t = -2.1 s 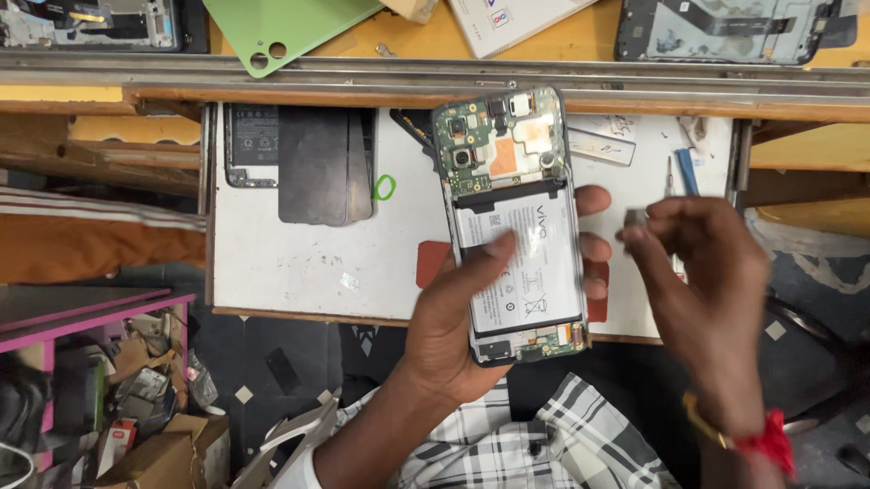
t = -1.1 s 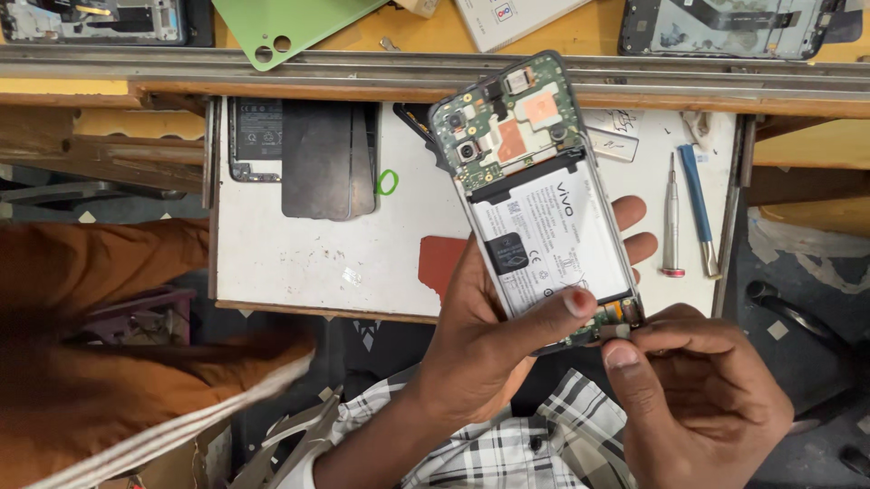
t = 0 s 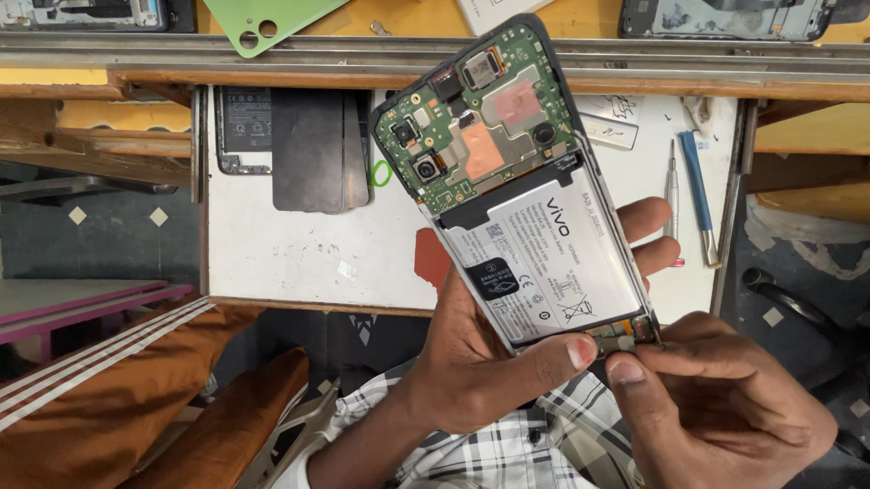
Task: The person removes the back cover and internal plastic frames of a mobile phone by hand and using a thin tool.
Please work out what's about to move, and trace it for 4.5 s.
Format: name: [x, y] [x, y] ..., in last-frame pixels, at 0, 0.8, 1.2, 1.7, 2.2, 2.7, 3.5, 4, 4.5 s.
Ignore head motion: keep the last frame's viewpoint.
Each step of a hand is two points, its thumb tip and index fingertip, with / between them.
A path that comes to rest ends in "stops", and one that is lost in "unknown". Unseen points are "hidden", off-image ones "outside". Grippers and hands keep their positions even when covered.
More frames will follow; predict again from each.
opened Vivo smartphone: [517, 206] [512, 203] [505, 209] [496, 204] [491, 205] [482, 212] [479, 203] [476, 205] [481, 196]
small thin metal pry blade: [616, 345] [626, 341] [624, 332] [615, 326] [621, 331] [625, 322] [622, 317] [617, 321] [609, 319]
left hand: [586, 337]/[585, 192] [583, 340]/[583, 192] [585, 338]/[569, 194] [578, 322]/[570, 206] [574, 316]/[549, 190] [580, 312]/[547, 189] [568, 311]/[540, 186] [570, 307]/[534, 185] [564, 305]/[534, 186]
right hand: [622, 352]/[643, 353] [632, 349]/[656, 355] [629, 335]/[657, 347] [624, 336]/[643, 342] [633, 333]/[647, 350] [633, 327]/[655, 337] [633, 329]/[635, 337] [632, 329]/[644, 341] [624, 329]/[626, 337]

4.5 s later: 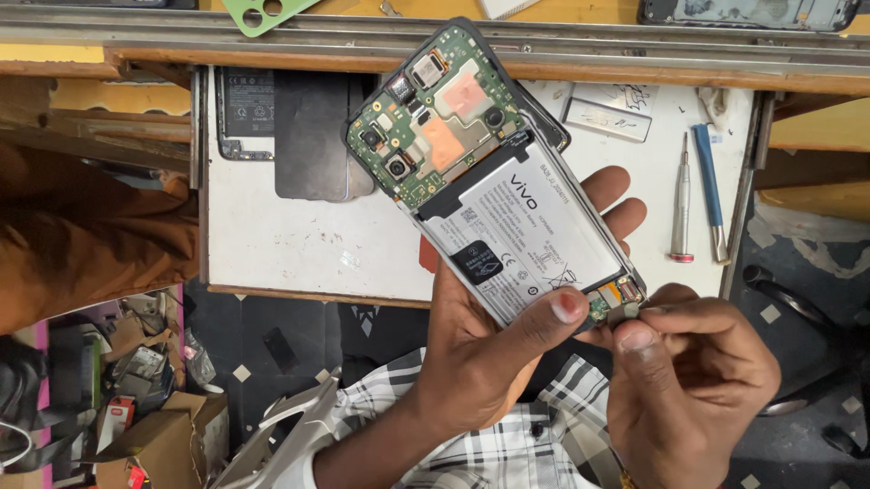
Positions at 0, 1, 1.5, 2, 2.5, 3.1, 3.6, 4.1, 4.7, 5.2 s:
opened Vivo smartphone: [493, 183] [507, 184] [457, 175] [489, 191] [500, 194] [500, 192] [508, 189] [512, 211] [515, 212] [525, 215]
small thin metal pry blade: [623, 312] [631, 320] [664, 263] [664, 193] [656, 193] stops
left hand: [579, 297]/[548, 174] [580, 300]/[558, 180] [536, 279]/[496, 161] [536, 274]/[495, 164] [550, 279]/[545, 190] [547, 273]/[536, 187] [551, 277]/[533, 189] [539, 279]/[534, 198] [542, 280]/[539, 200] [545, 290]/[544, 202]
right hand: [634, 324]/[636, 332] [647, 322]/[644, 333] [679, 254]/[686, 242] [674, 185]/[682, 167] [583, 316]/[598, 274] [566, 323]/[595, 266] [573, 308]/[586, 261] [581, 289]/[583, 261] [576, 313]/[577, 271] [579, 324]/[573, 297]

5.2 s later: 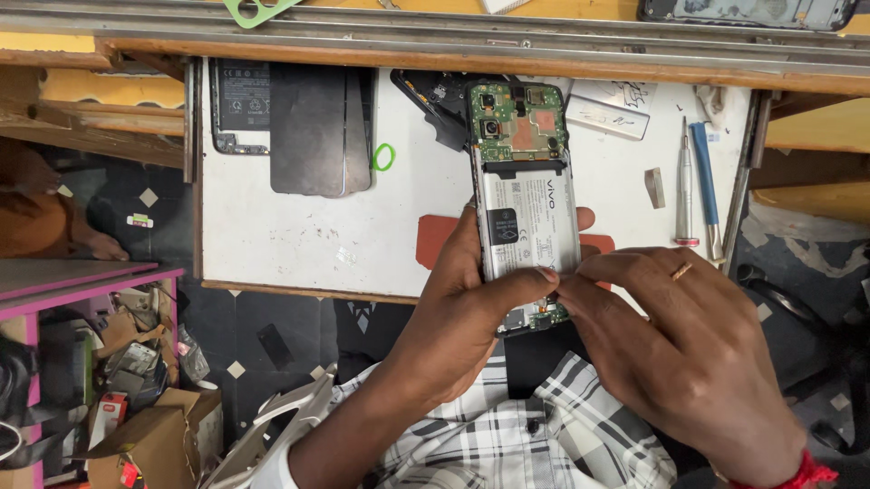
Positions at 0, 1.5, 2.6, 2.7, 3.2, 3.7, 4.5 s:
left hand: [544, 281]/[543, 194] [548, 279]/[541, 185] [555, 283]/[554, 201] stops
right hand: [578, 315]/[573, 288] [555, 333]/[573, 298] [571, 314]/[580, 300] stops

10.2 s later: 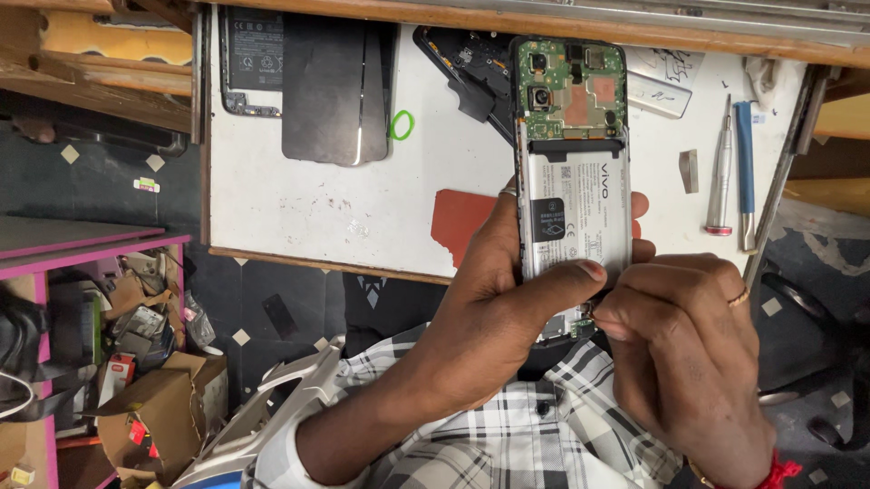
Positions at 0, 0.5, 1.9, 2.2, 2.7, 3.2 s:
opened Vivo smartphone: [574, 187] [574, 188] [565, 181] [569, 175] [562, 173] [574, 176]
left hand: [589, 271]/[599, 185] [590, 274]/[598, 189] [593, 303]/[597, 186] [587, 328]/[587, 177] [609, 336]/[599, 168] [597, 341]/[597, 187]
right hand: [604, 306]/[610, 302] [602, 304]/[613, 307] [602, 326]/[629, 312] [603, 349]/[659, 322] [612, 335]/[678, 312] [621, 326]/[684, 297]

